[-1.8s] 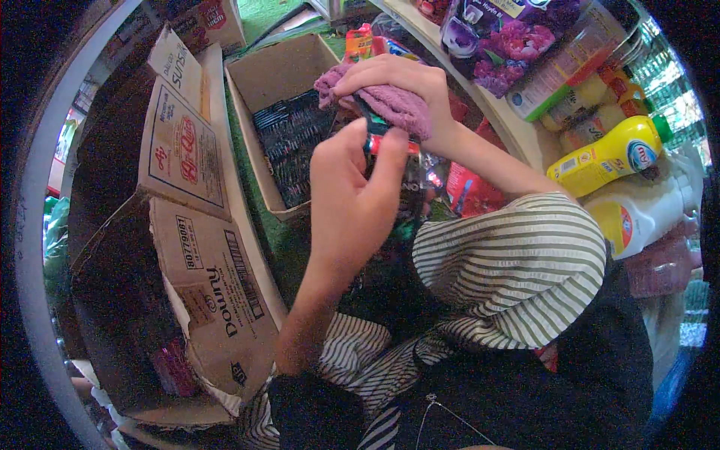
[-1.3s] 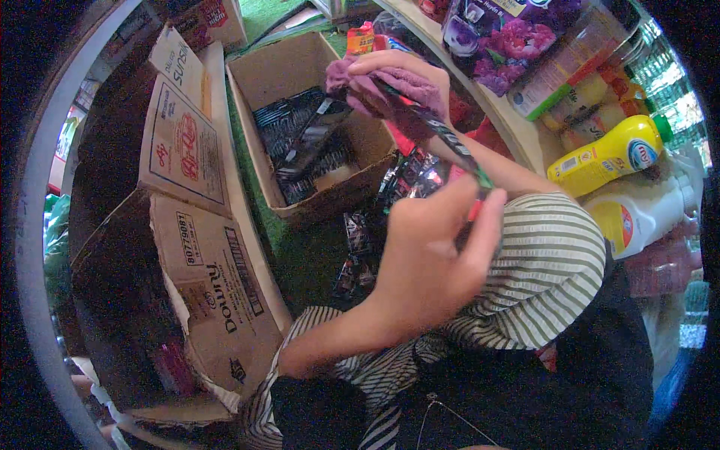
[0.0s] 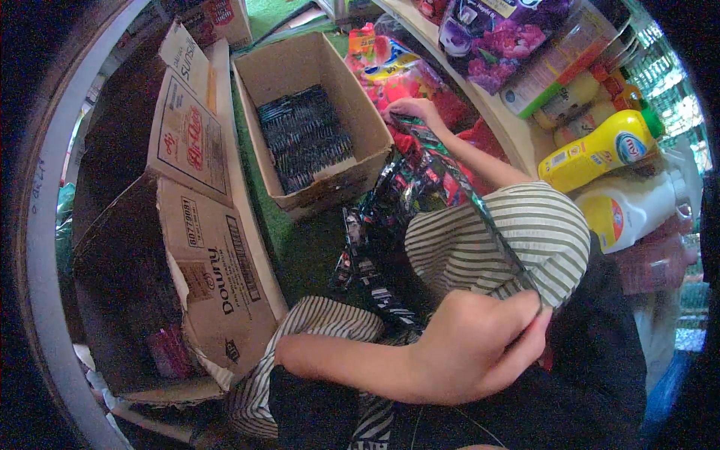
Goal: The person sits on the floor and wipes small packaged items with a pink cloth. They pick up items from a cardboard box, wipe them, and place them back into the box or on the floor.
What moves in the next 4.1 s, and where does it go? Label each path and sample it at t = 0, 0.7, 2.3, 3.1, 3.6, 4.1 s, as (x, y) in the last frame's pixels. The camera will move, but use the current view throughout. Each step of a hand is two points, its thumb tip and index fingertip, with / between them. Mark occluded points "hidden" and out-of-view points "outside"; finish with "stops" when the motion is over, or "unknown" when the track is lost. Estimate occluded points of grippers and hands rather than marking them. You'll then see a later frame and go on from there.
pink cloth: (399, 118) (405, 68) (382, 85) (396, 91) hidden hidden
dark green shampoo sachet strip: (467, 193) (471, 213) (379, 218) stops
left hand: (540, 334)/(535, 333) (477, 190)/(466, 223) (317, 158)/(315, 157) (309, 159)/(311, 153) stops
right hand: (398, 113)/(387, 110) (385, 75)/(390, 65) (354, 92)/(346, 73) (348, 92)/(346, 68) stops

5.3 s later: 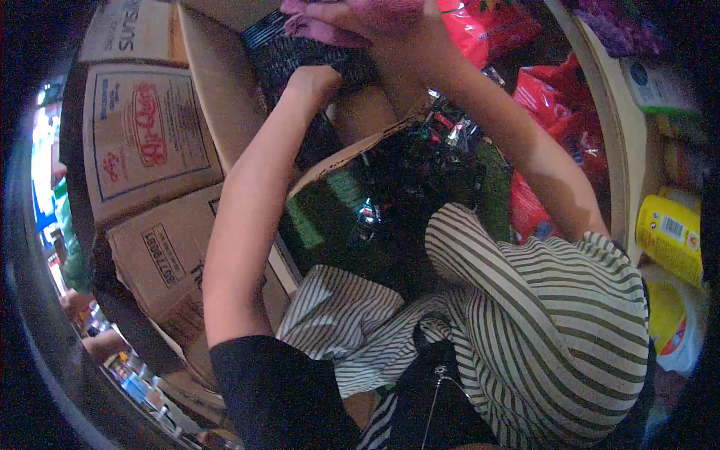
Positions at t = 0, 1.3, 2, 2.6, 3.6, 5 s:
pink cloth: (354, 18) (350, 3) (263, 197) (248, 216) (338, 79) (403, 39)
dark green shampoo sachet strip: (318, 129) (312, 93) (140, 158) hidden (316, 131) (374, 99)
left hand: (321, 91)/(327, 89) (300, 52)/(304, 47) (101, 169)/(96, 155) (173, 274)/(119, 285) (47, 295)/(83, 238) (414, 230)/(366, 208)
right hand: (342, 10)/outside (338, 1)/outside (220, 244)/(134, 114) (179, 226)/(120, 171) (313, 79)/(252, 30) (398, 10)/outside

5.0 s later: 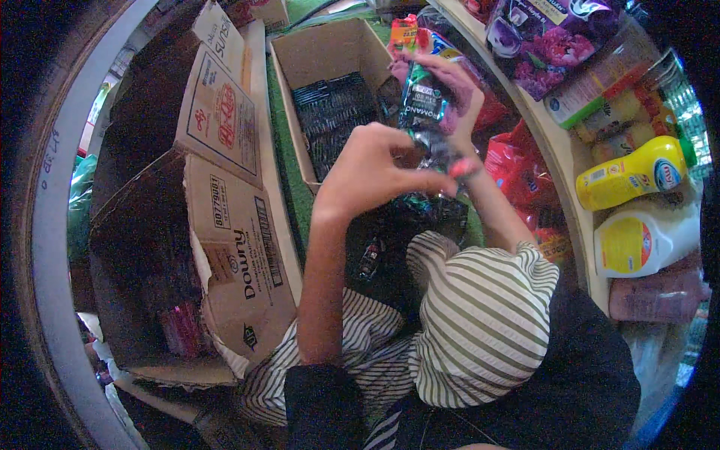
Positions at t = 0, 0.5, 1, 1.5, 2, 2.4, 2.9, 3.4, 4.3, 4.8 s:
pink cloth: (436, 92) (453, 88) (422, 86) (437, 72) (467, 60) (450, 70) (441, 63) (459, 66) (428, 112) (434, 131)
dark green shampoo sachet strip: (425, 112) (446, 127) (458, 157) (456, 144) (480, 124) (449, 134) (463, 131) (437, 115) (347, 117) (315, 127)
left hand: (443, 176)/(410, 177) (466, 138)/(457, 163) (497, 202)/(455, 210) (438, 89)/(472, 111) (514, 203)/(482, 213) (468, 168)/(454, 168) (477, 152)/(452, 186) (437, 93)/(453, 105) (346, 74)/(349, 72) (286, 73)/(301, 79)
right hand: (436, 79)/(431, 56) (441, 76)/(431, 62) (420, 78)/(409, 66) (419, 87)/(398, 79) (446, 56)/(433, 41) (429, 70)/(419, 56) (406, 59)/(398, 52) (434, 66)/(417, 50) (412, 99)/(409, 84) (447, 142)/(434, 111)

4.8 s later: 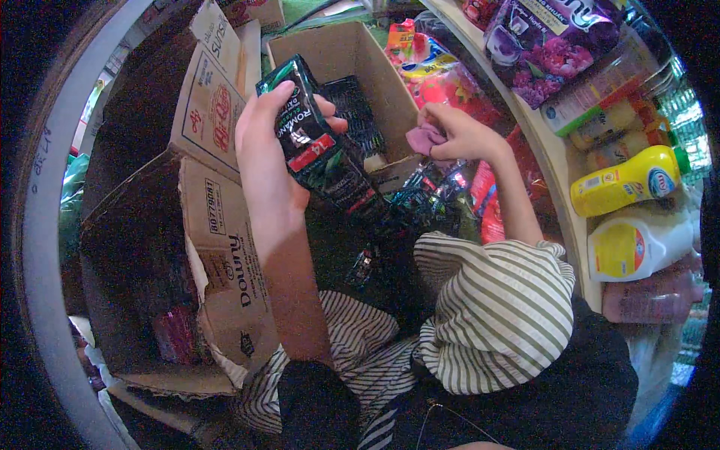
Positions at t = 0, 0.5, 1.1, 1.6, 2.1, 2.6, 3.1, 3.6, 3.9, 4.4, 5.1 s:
pink cloth: (425, 138) (405, 73) (423, 128) (354, 91) (360, 105) (403, 122) (401, 93) (425, 113) (439, 92) (470, 81) (438, 86)
dark green shampoo sachet strip: (309, 137) (276, 151) (306, 159) (306, 177) (328, 175) (431, 176) (444, 183) (437, 187) (477, 173) (434, 128) (458, 160)
left hand: (281, 81)/(296, 87) (243, 86)/(275, 86) (274, 79)/(336, 81) (261, 80)/(309, 76) (333, 101)/(349, 111) (461, 147)/(444, 138) (470, 177)/(458, 190) (453, 171)/(441, 178) (501, 233)/(458, 240) (438, 171)/(427, 156) (482, 192)/(440, 203)
right hand: (439, 149)/(426, 118) (430, 55)/(436, 45) (434, 78)/(428, 64) (427, 100)/(396, 87) (415, 113)/(390, 51) (395, 126)/(383, 101) (394, 101)/(393, 88) (424, 99)/(416, 79) (414, 91)/(409, 79) (453, 76)/(455, 61) (428, 98)/(429, 77)

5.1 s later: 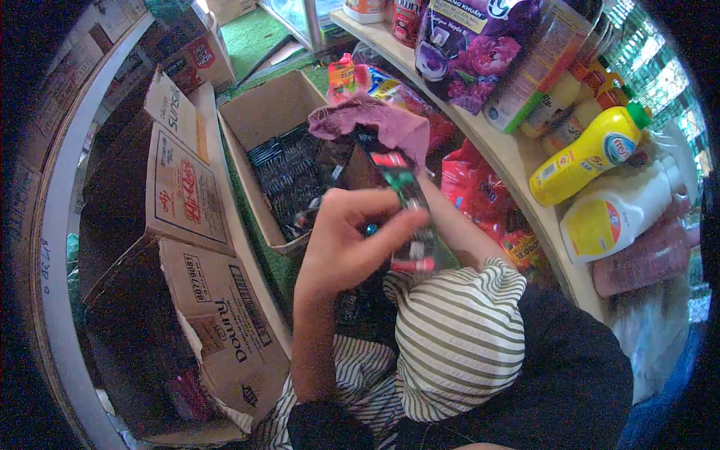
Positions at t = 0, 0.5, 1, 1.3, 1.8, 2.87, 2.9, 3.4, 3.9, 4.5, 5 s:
pink cloth: (377, 121) (358, 125) (337, 144) (344, 145) (360, 131) (405, 95) (410, 93) (404, 124) (431, 146) (436, 142) (437, 144)
dark green shampoo sachet strip: (403, 191) (365, 183) (346, 195) (378, 187) (389, 202) (432, 179) (430, 185) (324, 234) (263, 325) (365, 256) (365, 256)
left hand: (424, 221)/(387, 239) (357, 160)/(373, 166) (341, 162)/(361, 185) (385, 179)/(397, 205) (406, 234)/(402, 261) (438, 262)/(410, 264) (423, 274)/(398, 274) (301, 327)/(272, 309) (246, 367)/(230, 356) (405, 191)/(398, 185) (304, 234)/(300, 229)
right hand: (369, 136)/(367, 115) (359, 172)/(335, 124) (326, 185)/(313, 146) (346, 149)/(336, 132) (356, 139)/(346, 123) (394, 102)/(386, 93) (401, 98)/(396, 87) (394, 127)/(393, 111) (431, 144)/(429, 131) stops

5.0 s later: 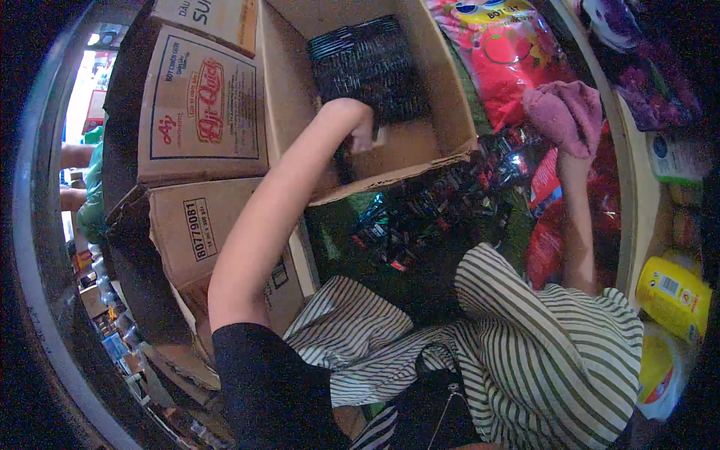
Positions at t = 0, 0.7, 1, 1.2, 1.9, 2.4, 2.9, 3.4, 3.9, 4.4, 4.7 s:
pink cloth: (565, 115) (561, 117) (558, 118) (559, 120) (572, 66) outside outside (372, 26) outside outside (314, 158)
dark green shampoo sachet strips: hidden (345, 129) (355, 107) (344, 78) (176, 109) (227, 182) (205, 213) (212, 165) (399, 166) (218, 250) (217, 120)
left hand: (360, 153)/(357, 144) (368, 151)/(369, 149) (361, 89)/(368, 84) (314, 68)/(314, 58) (146, 141)/(130, 95) (166, 164)/(155, 126) (112, 186)/(106, 148) (124, 194)/(135, 81) (416, 202)/(453, 72) (119, 207)/(135, 124) (159, 208)/(160, 122)
right hand: (561, 114)/(559, 87) (565, 115)/(563, 91) (562, 114)/(558, 90) (553, 120)/(549, 96) (556, 92)/(562, 60) outside unknown

